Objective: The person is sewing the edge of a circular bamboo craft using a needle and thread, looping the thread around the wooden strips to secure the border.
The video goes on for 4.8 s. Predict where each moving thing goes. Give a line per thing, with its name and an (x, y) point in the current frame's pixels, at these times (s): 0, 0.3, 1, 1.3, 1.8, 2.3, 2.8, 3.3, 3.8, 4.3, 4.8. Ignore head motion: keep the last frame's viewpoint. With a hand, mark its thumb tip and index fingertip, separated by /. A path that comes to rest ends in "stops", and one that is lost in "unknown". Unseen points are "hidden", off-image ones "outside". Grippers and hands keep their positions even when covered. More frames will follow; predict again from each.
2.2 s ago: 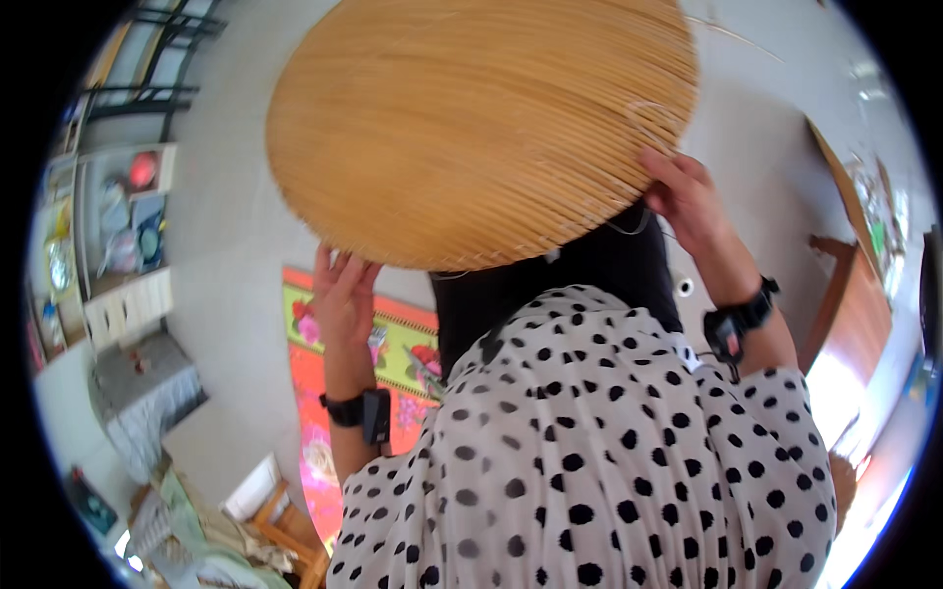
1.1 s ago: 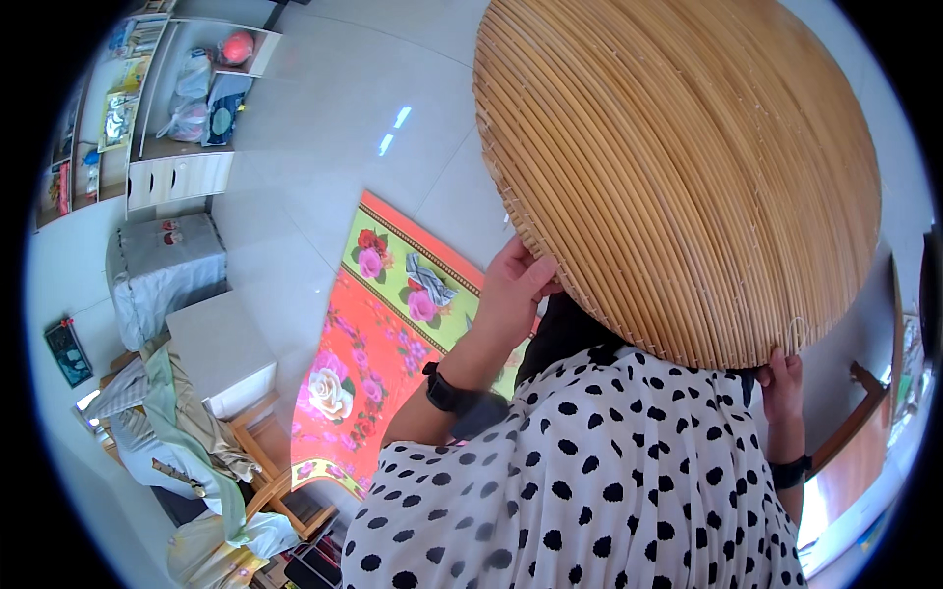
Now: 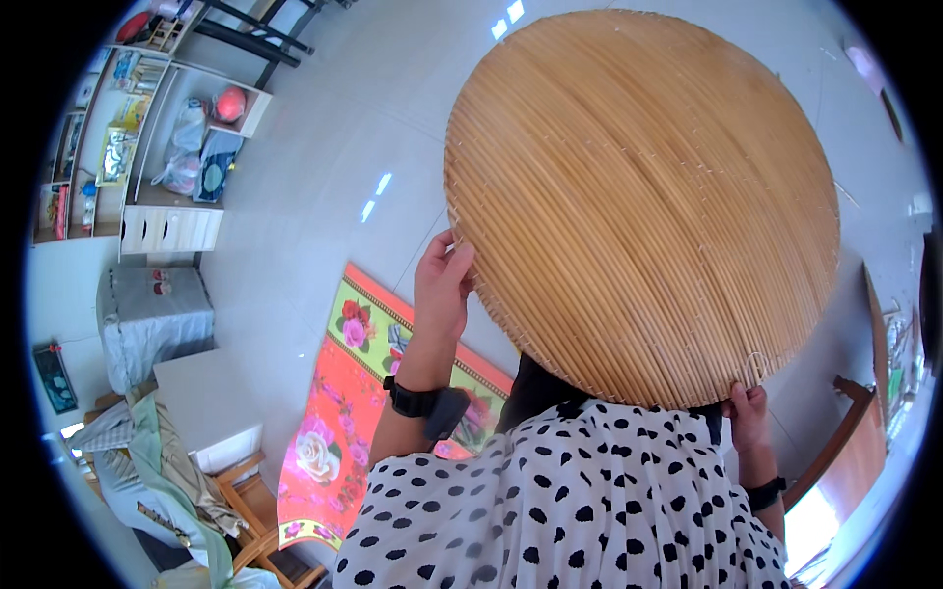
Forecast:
round bamboo mat: (641, 209) (646, 207) (654, 217) (658, 212) (636, 216) (625, 214) (620, 205) (622, 206) (616, 194) (635, 197) (617, 198)
left hand: (468, 245)/(470, 235) (466, 243)/(467, 232) (457, 280)/(462, 254) (457, 280)/(464, 251) (466, 288)/(477, 258) (490, 302)/(496, 271) (461, 262)/(467, 243) (445, 228)/(455, 212) (427, 285)/(427, 260) (420, 281)/(438, 269) (416, 277)/(436, 261)
right hand: (737, 382)/(725, 379) (736, 383)/(723, 382) (731, 384)/(721, 379) (731, 383)/(719, 381) (730, 384)/(718, 387) (742, 376)/(729, 385) (743, 370)/(730, 383) (739, 371)/(728, 386) (735, 371)/(725, 372) (727, 371)/(719, 374) (833, 220)/(815, 215)

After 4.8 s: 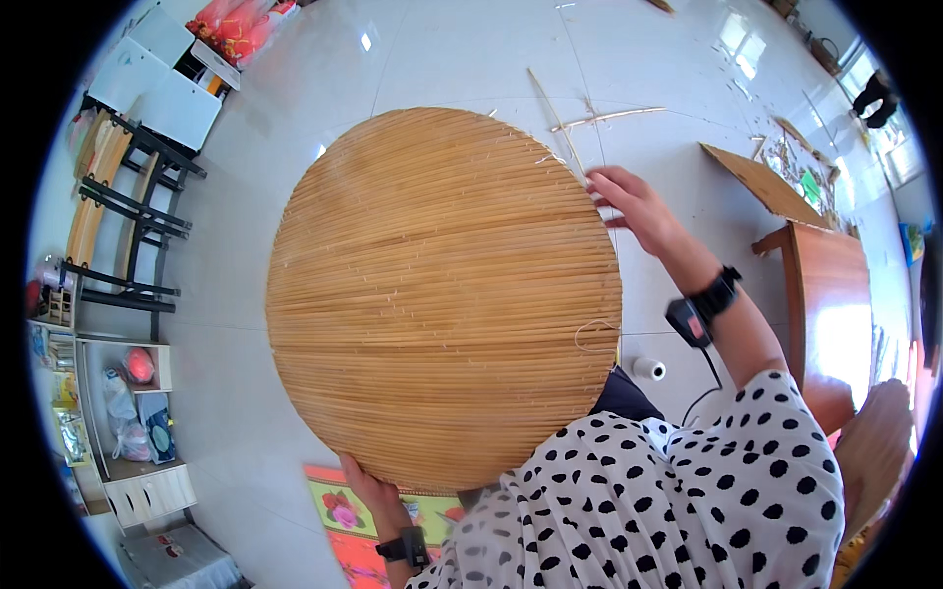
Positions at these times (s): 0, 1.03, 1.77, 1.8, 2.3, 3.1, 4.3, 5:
round bamboo mat: (443, 297) (454, 293) (420, 280) (417, 279) (336, 337) (321, 296) (375, 307) (338, 285)
white thread: (567, 162) (580, 174) (580, 135) (583, 131) (163, 421) (168, 374) (490, 365) (471, 415)
left hand: (340, 453)/(348, 433) (335, 444)/(348, 423) (389, 397)/(404, 387) (393, 393)/(407, 385) (388, 378)/(404, 370) (395, 387)/(414, 375) (372, 391)/(391, 378) (402, 416)/(379, 397)
right hand: (594, 174)/(585, 181) (581, 171)/(575, 179) (593, 143)/(576, 155) (591, 156)/(575, 167) (228, 501)/(243, 510) (130, 310)/(141, 294) (592, 240)/(590, 203) (504, 407)/(502, 404)

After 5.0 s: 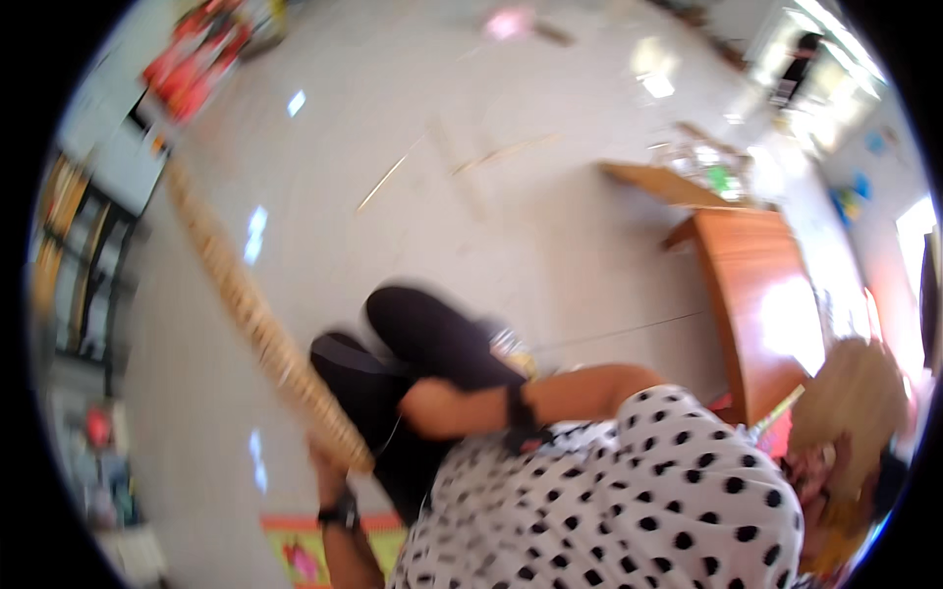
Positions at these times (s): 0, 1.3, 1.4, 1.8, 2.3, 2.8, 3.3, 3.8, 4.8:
round bamboo mat: (262, 327) (342, 212) (336, 221) (359, 236) (364, 263) (370, 261) (373, 276) (373, 288) (339, 306)
long sewing needle: hidden hidden hidden hidden (364, 292) (370, 300) (223, 380) (115, 453) hidden
white thread: (390, 434) (405, 206) (395, 204) (374, 231) (398, 239) (403, 243) (306, 283) (228, 389) (235, 417)
left hand: (334, 449)/(312, 434) (359, 345)/(375, 344) (363, 347)/(377, 348) (399, 366)/(404, 371) (387, 352)/(377, 354) (375, 306)/(365, 290) (222, 348)/(220, 344) (124, 480)/(121, 475) unknown
right hand: (421, 423)/(420, 421) (364, 277)/(381, 277) (354, 272)/(370, 273) (347, 274)/(353, 269) (373, 284)/(378, 273) (381, 290)/(383, 277) (403, 304)/(383, 277) (412, 346)/(409, 281) (385, 320)/(370, 274)

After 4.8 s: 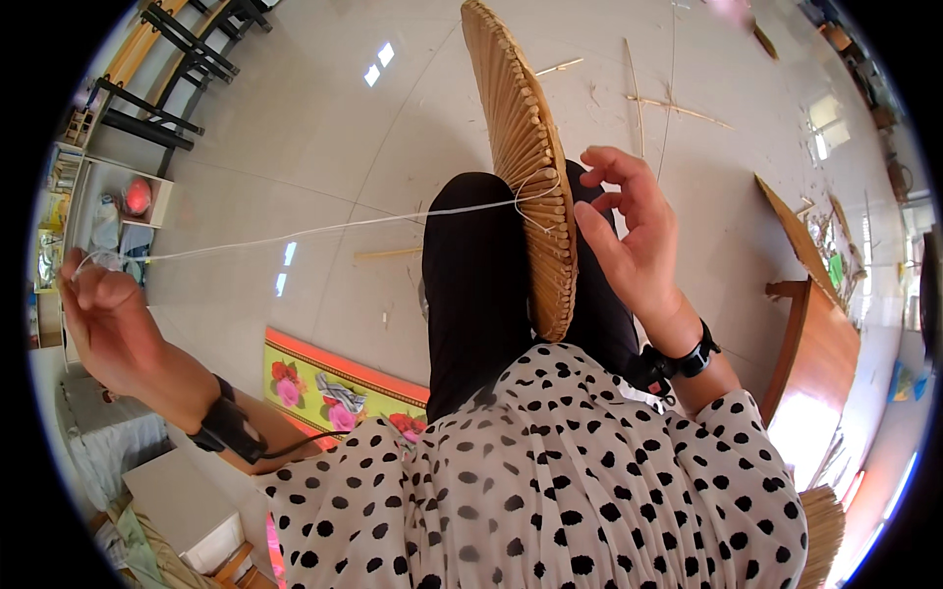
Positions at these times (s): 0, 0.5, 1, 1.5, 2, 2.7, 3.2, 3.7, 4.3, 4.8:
round bamboo mat: (530, 169) (513, 175) (516, 183) (508, 179) (506, 185) (498, 177) (510, 181) stops
long sewing needle: hidden hidden hidden hidden (428, 215) (535, 192) (539, 224) (542, 232) stops
white thread: (317, 231) (300, 154) (342, 170) (377, 241) (477, 243) (419, 250) (404, 253) stops
right hand: (572, 212)/(587, 159) (549, 160)/(543, 149) (606, 142)/(605, 103) (573, 201)/(577, 175) (567, 235)/(580, 220) (577, 224)/(596, 237) (595, 229)/(609, 239) (592, 243)/(602, 235) stops

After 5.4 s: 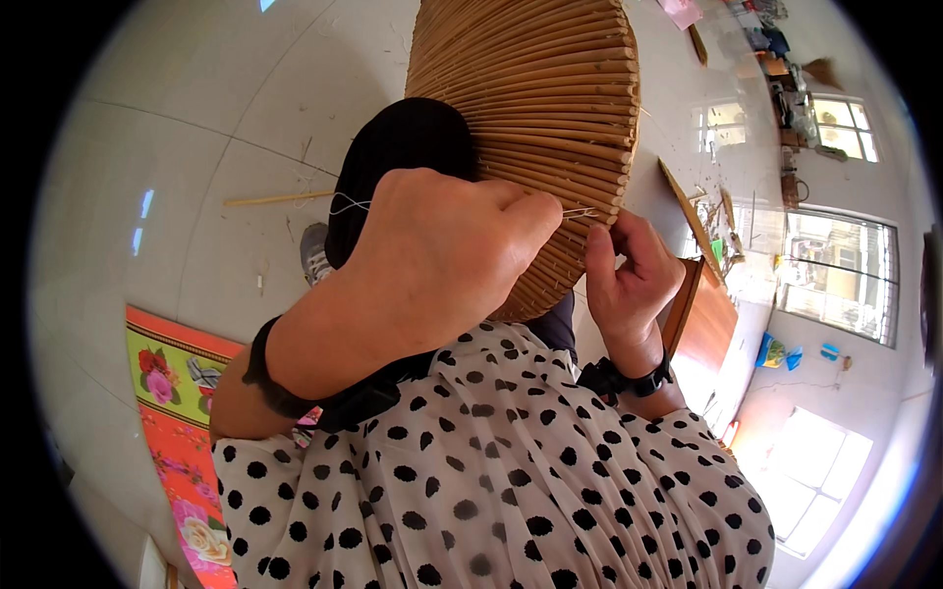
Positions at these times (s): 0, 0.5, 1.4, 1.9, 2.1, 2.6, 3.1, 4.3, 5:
round bamboo mat: (533, 133) (543, 119) (521, 80) (524, 78) (530, 77) (517, 70) (525, 70) (537, 75) (533, 121)
long sewing needle: (579, 209) (556, 214) (461, 248) (474, 240) (480, 242) (484, 245) (495, 238) (553, 220) (590, 205)
white thread: (354, 203) (554, 222) hidden hidden hidden hidden hidden hidden hidden
left hand: (519, 228)/(542, 212) (499, 221)/(528, 207) (432, 269)/(468, 237) (443, 261)/(486, 231) (448, 262)/(492, 233) (452, 267)/(497, 238) (462, 255)/(506, 226) (500, 238)/(513, 236) (517, 227)/(536, 194)
right hand: (587, 224)/(603, 218) (554, 233)/(579, 215) (529, 280)/(545, 212) (526, 273)/(548, 210) (536, 275)/(561, 223) (526, 290)/(562, 238) (529, 289)/(569, 235) (536, 283)/(576, 229) (532, 267)/(561, 222)

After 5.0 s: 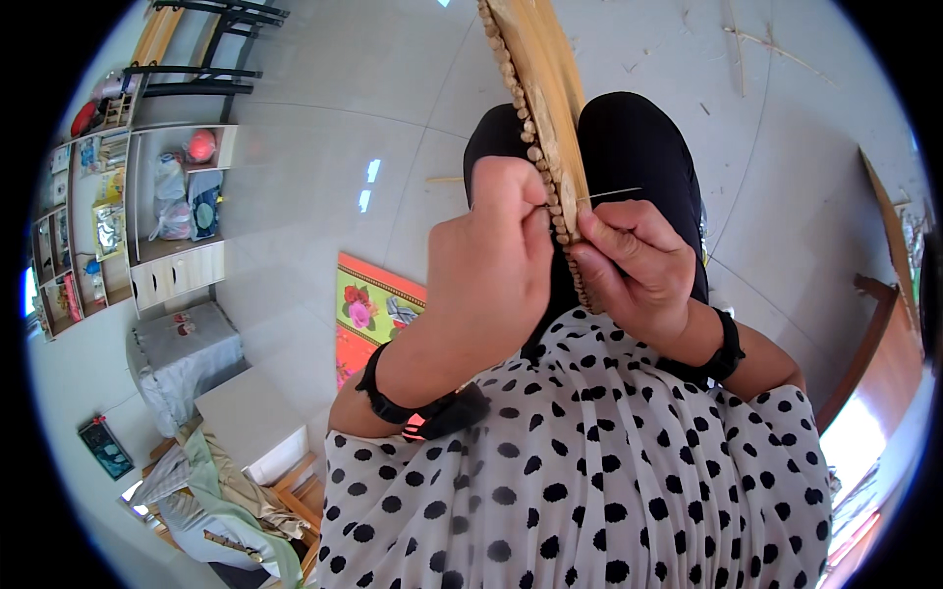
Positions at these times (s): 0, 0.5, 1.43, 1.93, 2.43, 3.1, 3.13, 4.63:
round bamboo mat: (545, 125) (559, 135) (517, 67) (564, 67) (589, 119) (566, 117) (565, 117) (591, 78)
long sewing needle: (607, 193) (614, 187) (589, 46) (576, 1) (600, 59) (564, 67) (562, 68) (526, 151)
left hand: (535, 216)/(528, 191) (555, 213)/(546, 184) (480, 42)/(472, 22) (620, 119)/(582, 37) (677, 223)/(631, 112) (580, 69)/(589, 67) (576, 68)/(586, 70) (537, 112)/(540, 106)
right hand: (572, 250)/(576, 210) (573, 243)/(584, 198) outside outside/(618, 6) (642, 79)/(659, 46) (599, 85)/(621, 42) (597, 85)/(620, 42) (578, 132)/(623, 64)

